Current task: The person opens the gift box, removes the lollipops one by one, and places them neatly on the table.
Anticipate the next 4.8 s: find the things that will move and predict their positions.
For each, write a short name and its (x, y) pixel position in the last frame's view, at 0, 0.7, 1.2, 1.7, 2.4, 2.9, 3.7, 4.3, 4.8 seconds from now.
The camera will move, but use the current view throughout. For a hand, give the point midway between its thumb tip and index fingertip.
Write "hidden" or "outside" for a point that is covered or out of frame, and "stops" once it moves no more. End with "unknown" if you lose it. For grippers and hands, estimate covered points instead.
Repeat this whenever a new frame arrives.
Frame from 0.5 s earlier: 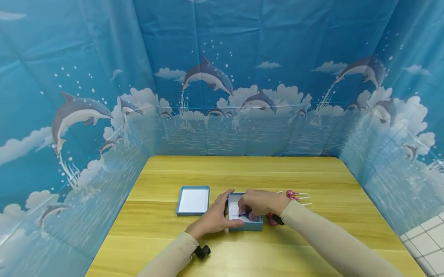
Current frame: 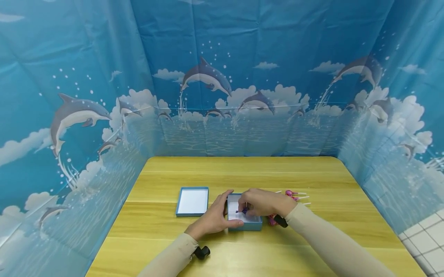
purple lollipop: (244, 211) (245, 210) (249, 205) (252, 205) (257, 200) (263, 197) (286, 195) (294, 200) (296, 207)
right hand: (250, 214) (252, 212) (255, 208) (257, 204) (262, 201) (266, 198) (289, 196) (300, 203) (300, 209)

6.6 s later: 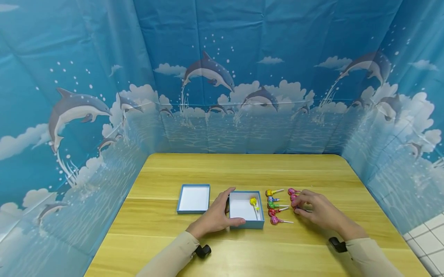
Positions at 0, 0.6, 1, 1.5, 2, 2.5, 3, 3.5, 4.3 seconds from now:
right hand: (300, 209) (291, 204) (282, 203) (266, 202) (257, 206) (256, 207) stops

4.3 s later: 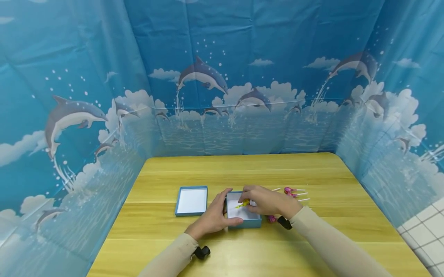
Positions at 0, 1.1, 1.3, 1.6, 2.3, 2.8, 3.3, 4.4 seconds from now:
yellow lollipop: (245, 203) (260, 195) (266, 192) (273, 190) (291, 191) (300, 198) (299, 206) (298, 216)
right hand: (249, 206) (266, 196) (272, 193) (279, 191) (294, 192) (301, 199) (303, 208) (302, 218)

